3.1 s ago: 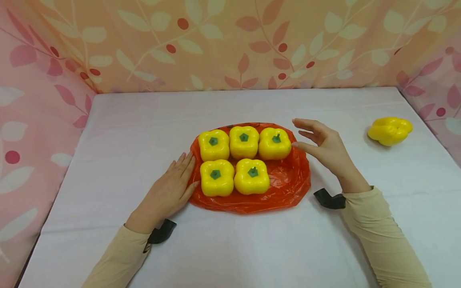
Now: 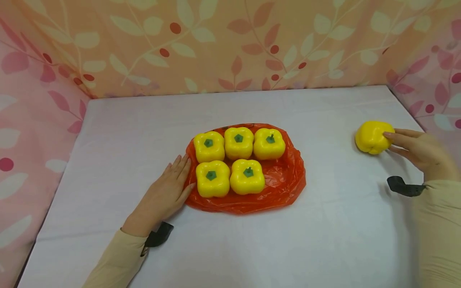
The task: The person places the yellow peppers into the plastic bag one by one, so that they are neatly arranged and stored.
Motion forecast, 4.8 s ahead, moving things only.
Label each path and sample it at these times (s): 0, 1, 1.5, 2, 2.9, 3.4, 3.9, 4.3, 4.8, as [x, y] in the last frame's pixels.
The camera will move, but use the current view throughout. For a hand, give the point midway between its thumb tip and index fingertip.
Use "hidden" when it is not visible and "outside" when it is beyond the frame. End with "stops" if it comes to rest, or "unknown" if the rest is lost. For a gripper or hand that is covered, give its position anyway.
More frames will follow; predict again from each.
yellow bell pepper: [374, 138] [374, 143] [374, 145] [375, 148] [350, 151] [339, 151] [324, 154] [309, 161] [291, 168]

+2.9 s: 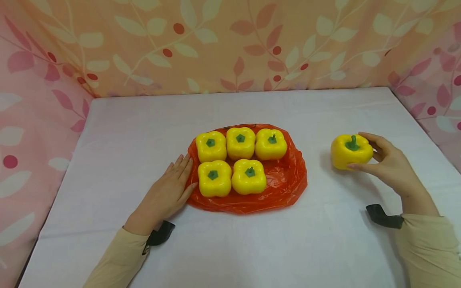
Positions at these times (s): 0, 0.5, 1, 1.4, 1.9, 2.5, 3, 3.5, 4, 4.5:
yellow bell pepper: [352, 152] [340, 152] [326, 155] [310, 161] [293, 168] [282, 172] stops
right hand: [356, 147] [344, 149] [329, 155] [314, 162] [295, 168] [284, 172] stops

